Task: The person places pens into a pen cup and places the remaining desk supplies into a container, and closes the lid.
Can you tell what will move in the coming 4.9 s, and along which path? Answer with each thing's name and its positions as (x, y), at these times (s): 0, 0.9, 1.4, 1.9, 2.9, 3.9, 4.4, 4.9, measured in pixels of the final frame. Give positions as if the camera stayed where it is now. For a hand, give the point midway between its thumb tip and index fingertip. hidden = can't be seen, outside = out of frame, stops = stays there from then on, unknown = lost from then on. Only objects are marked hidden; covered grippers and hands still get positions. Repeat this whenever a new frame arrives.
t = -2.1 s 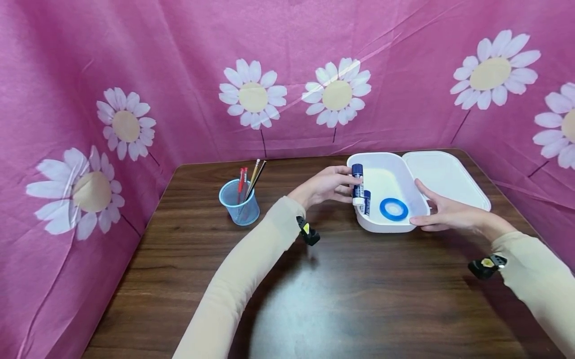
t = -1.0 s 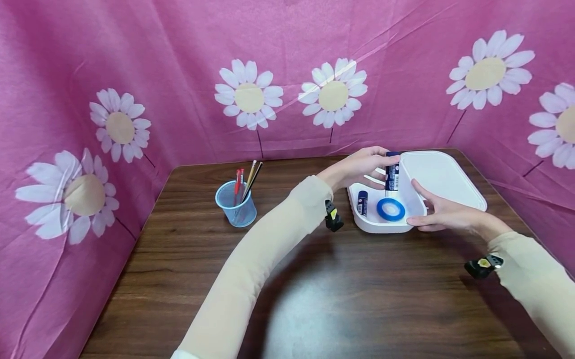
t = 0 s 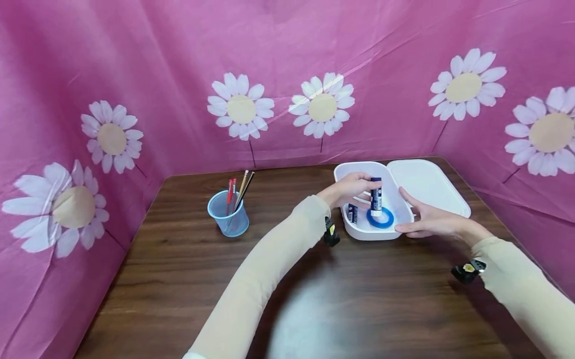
dark blue glue stick: (376, 196) (369, 209) (367, 213) (363, 215) stops
left hand: (389, 184) (385, 198) (380, 203) (373, 200) (357, 182) (351, 203) stops
right hand: (409, 207) (408, 207) (409, 208) (409, 207) (427, 197) (468, 212) (469, 211) unknown

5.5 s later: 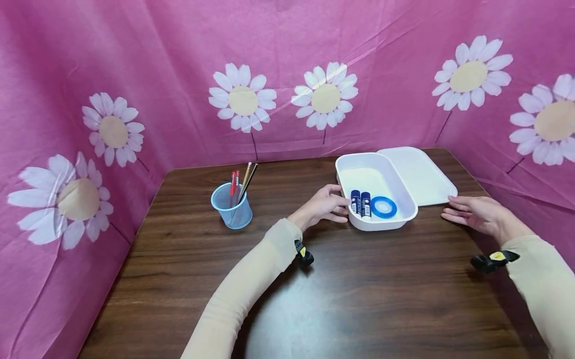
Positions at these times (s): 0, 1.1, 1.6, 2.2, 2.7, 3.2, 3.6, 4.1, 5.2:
white plastic container lid: (419, 177) (431, 168) (431, 163) (414, 167) (391, 176) (384, 185) (376, 186) stops
right hand: (459, 200) (471, 179) (474, 169) (446, 183) (416, 206) (393, 218) (383, 222) (376, 220) (378, 220)

